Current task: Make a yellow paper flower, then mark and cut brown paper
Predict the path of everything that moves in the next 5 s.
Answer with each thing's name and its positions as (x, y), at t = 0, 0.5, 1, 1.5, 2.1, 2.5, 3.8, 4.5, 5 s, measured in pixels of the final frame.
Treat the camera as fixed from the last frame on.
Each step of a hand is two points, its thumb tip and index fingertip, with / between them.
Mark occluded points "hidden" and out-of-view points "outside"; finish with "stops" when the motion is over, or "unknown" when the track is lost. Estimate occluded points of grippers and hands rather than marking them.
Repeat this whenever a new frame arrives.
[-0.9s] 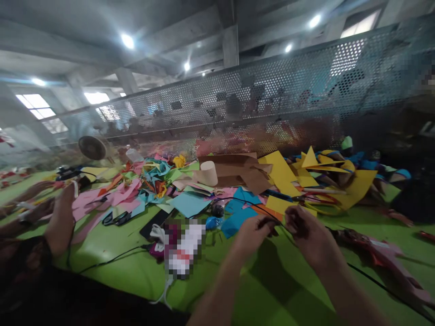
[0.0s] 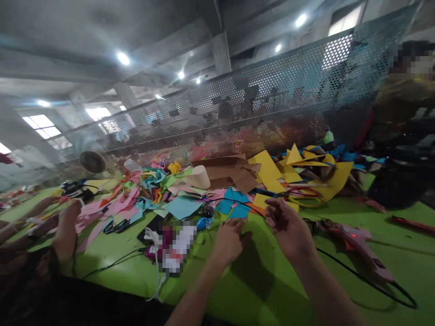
small folded brown paper piece: (244, 179) (244, 179) (244, 179) (240, 175) (241, 195) (265, 205) (249, 197) (248, 196) (254, 200)
small brown paper scrap: hidden hidden hidden hidden hidden hidden (245, 172) (254, 169) (257, 198)
left hand: (249, 232)/(248, 219) (253, 221)/(249, 208) (250, 195)/(246, 183) (236, 181)/(239, 182) (241, 192)/(237, 190) (255, 204)/(260, 204) (242, 199)/(242, 194) (241, 199)/(244, 194) (249, 203)/(253, 195)
right hand: (279, 200)/(270, 203) (278, 202)/(269, 203) (276, 204)/(264, 209) (275, 205)/(263, 212) (272, 203)/(273, 195) (263, 210)/(266, 200) (249, 173)/(255, 166) (250, 170)/(253, 172) (254, 201)/(261, 196)

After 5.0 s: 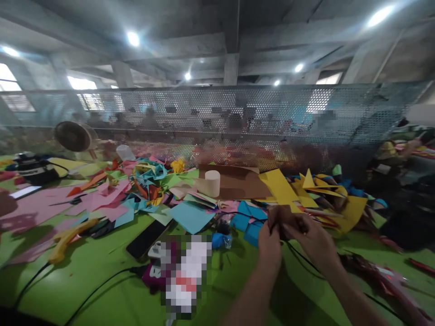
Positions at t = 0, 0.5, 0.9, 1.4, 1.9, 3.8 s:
small folded brown paper piece: (277, 220) (286, 229) (290, 226) (288, 224) (292, 241) (302, 234)
small brown paper scrap: (288, 220) (294, 229) (296, 225) (294, 225) (295, 242) (306, 233)
left hand: (281, 225)/(282, 215) (279, 228)/(282, 225) (284, 226)/(283, 219) (274, 223)/(279, 226) (279, 233)/(283, 236) unknown
right hand: (286, 223)/(289, 218) (292, 230)/(290, 226) (296, 225)/(293, 218) (294, 224)/(294, 215) (288, 227)/(287, 231) (310, 216)/(309, 215)

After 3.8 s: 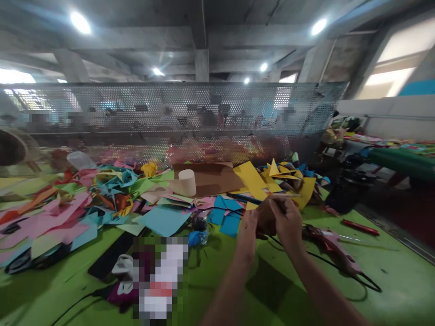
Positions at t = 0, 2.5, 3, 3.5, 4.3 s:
large brown paper sheet: (209, 178) (209, 178) (209, 178) (209, 178) (222, 174)
pink hot glue gun: (332, 244) hidden (378, 236) hidden hidden

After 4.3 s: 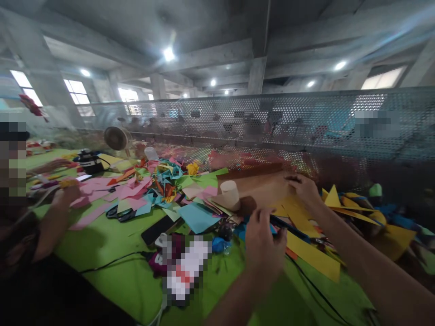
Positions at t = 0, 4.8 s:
large brown paper sheet: (258, 187) outside
left hand: (281, 229)/(277, 210) outside
right hand: (286, 178)/(286, 176) outside

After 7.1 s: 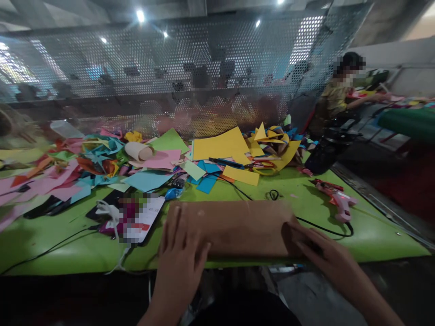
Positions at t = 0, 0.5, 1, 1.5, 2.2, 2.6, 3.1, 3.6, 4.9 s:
large brown paper sheet: (232, 230) (235, 233) (236, 232) (229, 232) (230, 231) (230, 234) (216, 220) (216, 258) (221, 289)
left hand: (203, 240)/(203, 213) (222, 259)/(233, 235) (222, 258)/(232, 233) (224, 260)/(232, 233) (211, 236)/(205, 207) (210, 219)/(205, 204) (185, 216)/(175, 224) (199, 234)/(197, 233) (200, 252)/(197, 244)
right hand: (296, 242)/(288, 224) (299, 233)/(288, 219) (289, 200)/(282, 195) (267, 242)/(255, 221) (263, 245)/(253, 219) (263, 245)/(252, 220) (251, 230)/(242, 204) (228, 226)/(205, 209) (236, 250)/(206, 239)

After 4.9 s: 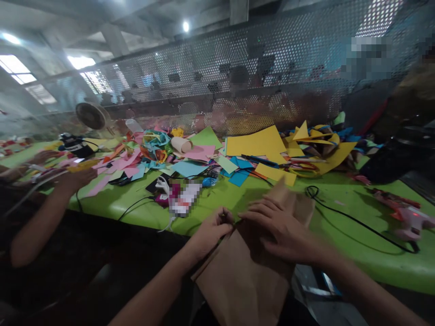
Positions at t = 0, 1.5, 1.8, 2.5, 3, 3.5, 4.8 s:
large brown paper sheet: (251, 263) (290, 225) (279, 219) (271, 224) (269, 224) (274, 224) (276, 211)
left hand: (234, 229)/(231, 223) (230, 237)/(238, 237) (230, 224)/(228, 222) (228, 226)/(234, 214) (235, 221)/(242, 215) (267, 224)/(274, 208) (257, 193)/(253, 192)

